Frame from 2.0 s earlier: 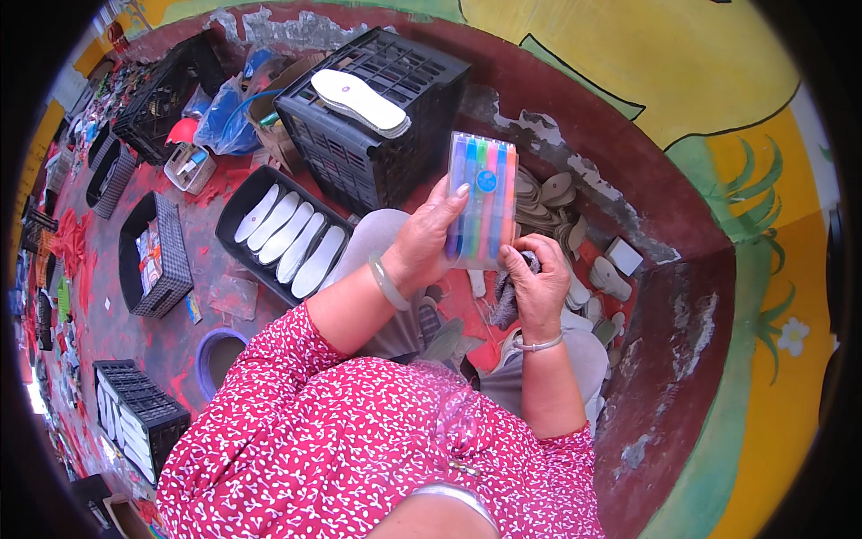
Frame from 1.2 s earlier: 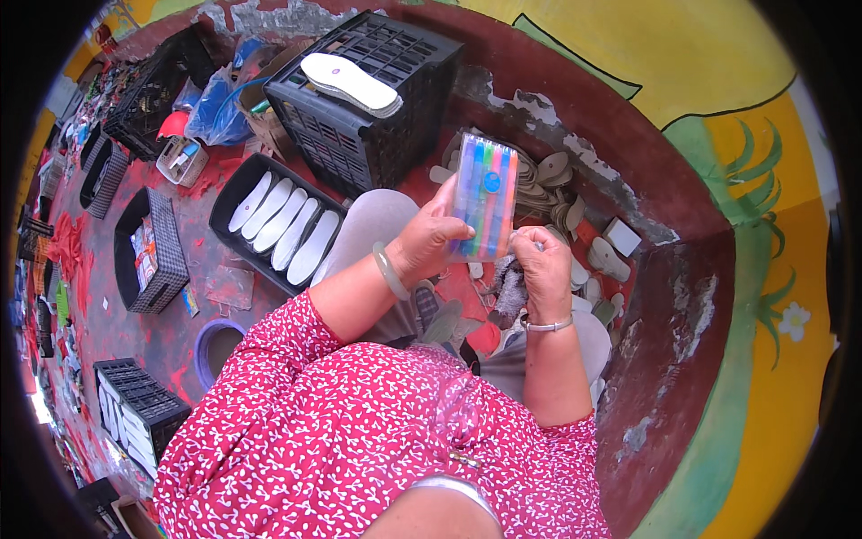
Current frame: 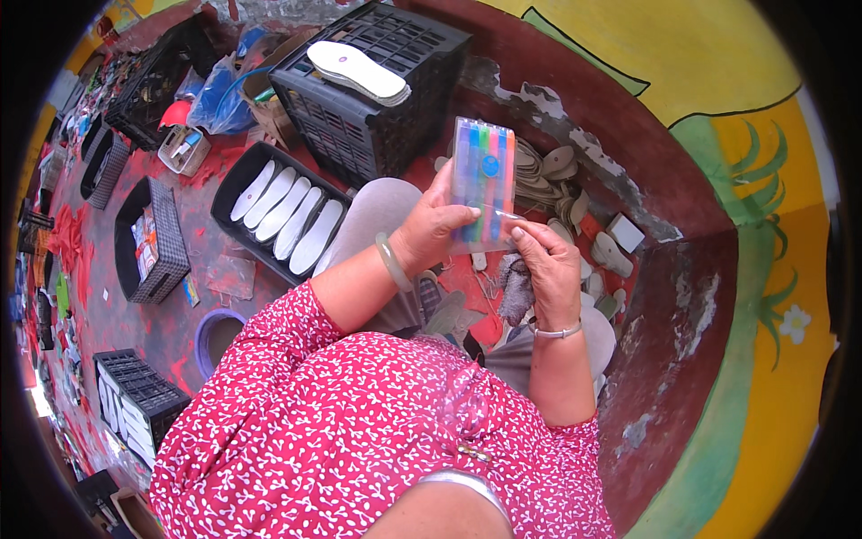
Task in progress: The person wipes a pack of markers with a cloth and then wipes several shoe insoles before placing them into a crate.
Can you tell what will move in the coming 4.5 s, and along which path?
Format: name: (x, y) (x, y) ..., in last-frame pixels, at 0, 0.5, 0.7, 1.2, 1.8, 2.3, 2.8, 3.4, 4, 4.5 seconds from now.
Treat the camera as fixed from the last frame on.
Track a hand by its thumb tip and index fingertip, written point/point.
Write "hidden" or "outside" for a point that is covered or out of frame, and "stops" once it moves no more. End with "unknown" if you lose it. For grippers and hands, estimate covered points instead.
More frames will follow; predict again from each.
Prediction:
clear pack of colored markers: (482, 185) (491, 195) (495, 195) (495, 192) (491, 193) (501, 196) stops
right hand: (518, 230)/(512, 224) (519, 233)/(509, 246) (524, 230)/(515, 242) (528, 225)/(515, 234) (521, 222)/(516, 226) (516, 229)/(517, 232) (515, 228)/(514, 236) (516, 228)/(521, 232) (518, 228)/(511, 213) (522, 225)/(518, 221)

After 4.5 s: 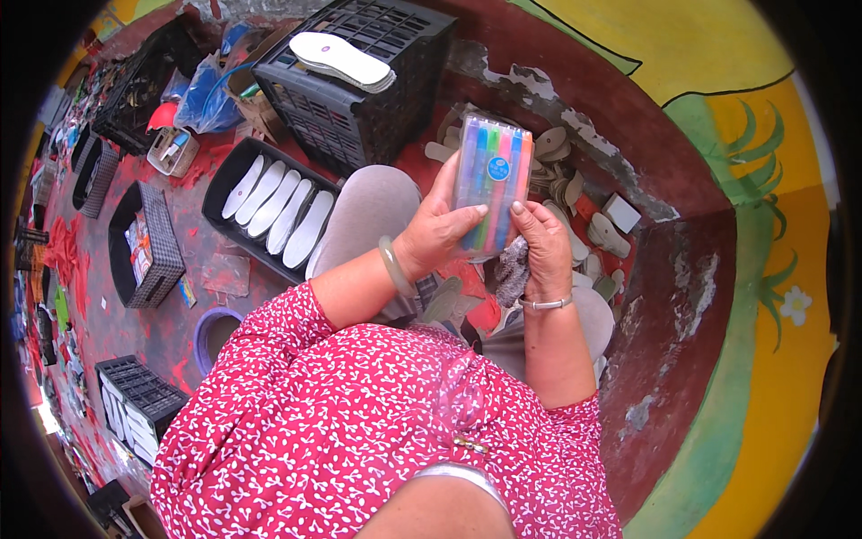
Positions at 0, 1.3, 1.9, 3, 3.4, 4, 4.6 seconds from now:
left hand: (486, 210)/(478, 147) (485, 211)/(479, 157) (480, 202)/(475, 160) (480, 198)/(474, 161) (473, 195)/(467, 157) (480, 205)/(472, 154) (473, 183)/(470, 154)

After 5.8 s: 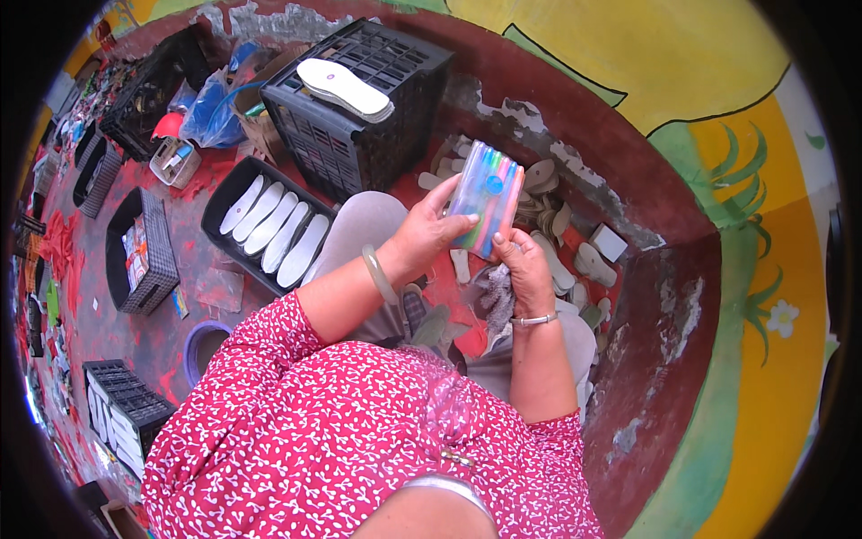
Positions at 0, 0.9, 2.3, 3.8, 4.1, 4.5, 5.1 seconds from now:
clear pack of colored markers: (485, 199) (494, 224) (479, 256) (509, 217) (494, 199) (504, 196) (511, 199)
gray cloth: (496, 299) (539, 287) hidden hidden (519, 288) (502, 302) (499, 294)
left hand: (475, 211)/(475, 178) (503, 207)/(497, 207) (503, 226)/(504, 225) (465, 195)/(496, 197) (484, 223)/(493, 187) (494, 225)/(493, 190) (510, 241)/(506, 200)
right hand: (498, 234)/(492, 235) (552, 228)/(551, 213) (523, 237)/(532, 222) (513, 260)/(514, 238) (530, 242)/(543, 213) (505, 242)/(499, 229) (528, 230)/(514, 230)

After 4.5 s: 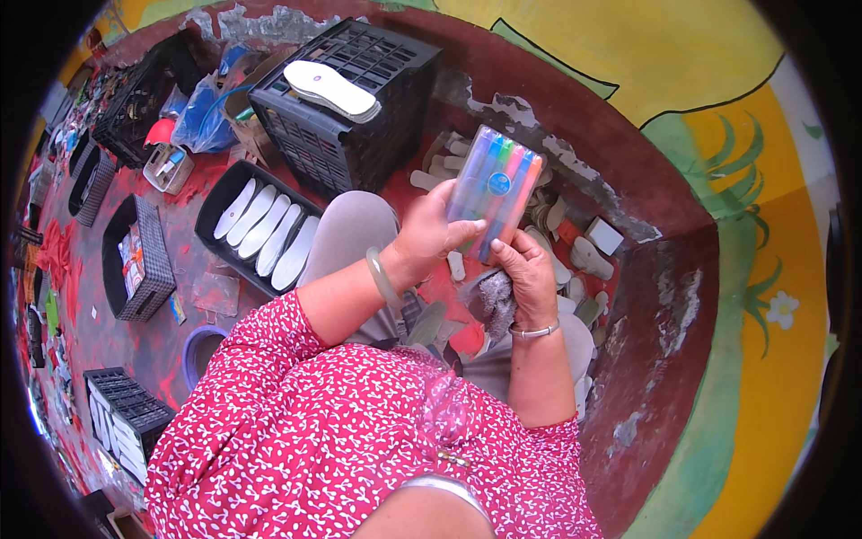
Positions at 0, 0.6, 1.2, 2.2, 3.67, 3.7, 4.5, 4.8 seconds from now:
clear pack of colored markers: (494, 193) (501, 195) (495, 198) (328, 53) (348, 51) stops
gray cloth: (493, 300) (490, 293) (486, 288) (509, 315) (397, 128) (397, 128) (385, 210) (356, 298)
bunch of white insoles with a purple dot: (330, 88) (330, 88) (330, 88) (330, 88) (310, 84) (311, 84) (252, 127) (225, 209)
left hand: (483, 223)/(482, 187) (500, 238)/(495, 196) (476, 213)/(477, 197) (322, 52)/(318, 53) (268, 243)/(273, 241) (271, 242)/(277, 239) (257, 181)/(267, 159) (265, 203)/(284, 175)
right hand: (495, 240)/(489, 227) (518, 227)/(505, 226) (505, 225)/(496, 229) (540, 269)/(527, 275) (361, 107)/(382, 94) (362, 104)/(382, 93) (339, 156)/(338, 149) (315, 263)/(317, 233)

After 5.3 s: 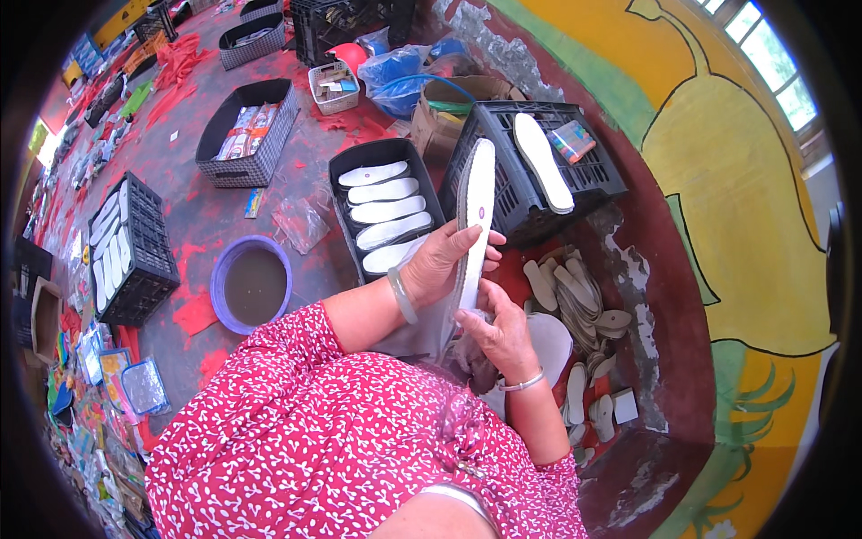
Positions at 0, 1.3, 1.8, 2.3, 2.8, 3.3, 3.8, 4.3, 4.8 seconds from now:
gray cloth: (470, 356) (531, 316) (502, 343) (544, 288) (492, 240) (456, 300) (500, 206) (456, 284) (537, 298)
bunch of white insoles with a purple dot: (473, 225) (482, 296) (454, 302) (448, 291) (451, 281) (429, 221) (458, 265) (446, 226) (459, 228)
left hand: (473, 228)/(495, 225) (484, 295)/(501, 276) (481, 273)/(495, 242) (472, 268)/(476, 269) (467, 247)/(478, 245) (426, 193)/(438, 192) (475, 233)/(490, 239) (443, 202)/(461, 205) (463, 203)/(473, 197)
right hand: (461, 313)/(474, 283) (548, 265)/(543, 251) (509, 281)/(530, 250) (576, 254)/(565, 248) (508, 239)/(506, 219) (476, 312)/(465, 290) (508, 234)/(510, 205) (470, 308)/(463, 283) (554, 301)/(550, 274)

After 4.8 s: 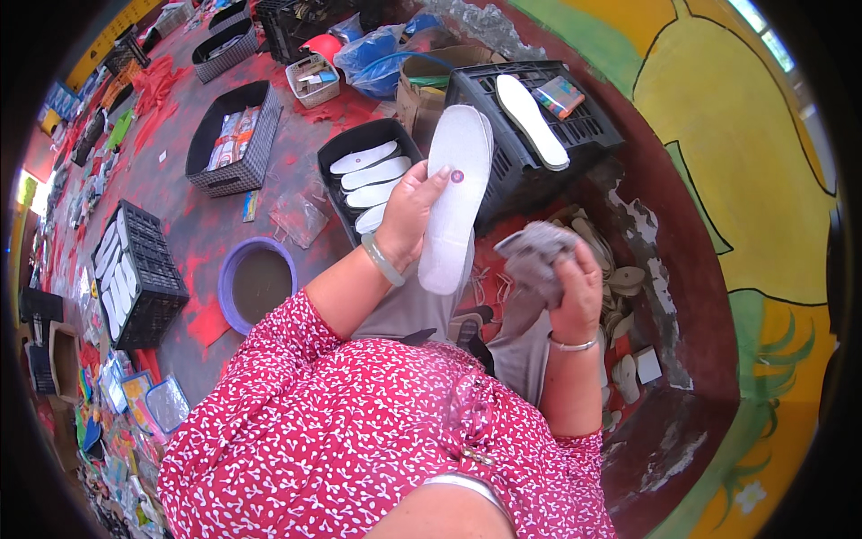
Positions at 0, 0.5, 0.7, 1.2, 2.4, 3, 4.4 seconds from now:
gray cloth: (539, 259) (561, 244) (570, 242) (561, 305) (554, 224) (487, 222) (503, 274)
bunch of white insoles with a purple dot: (454, 199) (495, 275) (499, 278) (493, 251) (467, 238) (463, 221) (466, 262)
left hand: (448, 170)/(458, 163) (502, 261)/(518, 239) (504, 273)/(523, 255) (475, 253)/(483, 239) (477, 223)/(484, 191) (468, 199)/(471, 169) (468, 260)/(474, 209)
right hand: (556, 260)/(548, 232) (567, 233)/(579, 206) (586, 228)/(592, 200) (559, 277)/(567, 246) (585, 214)/(580, 188) (493, 263)/(491, 234) (513, 227)/(517, 199)

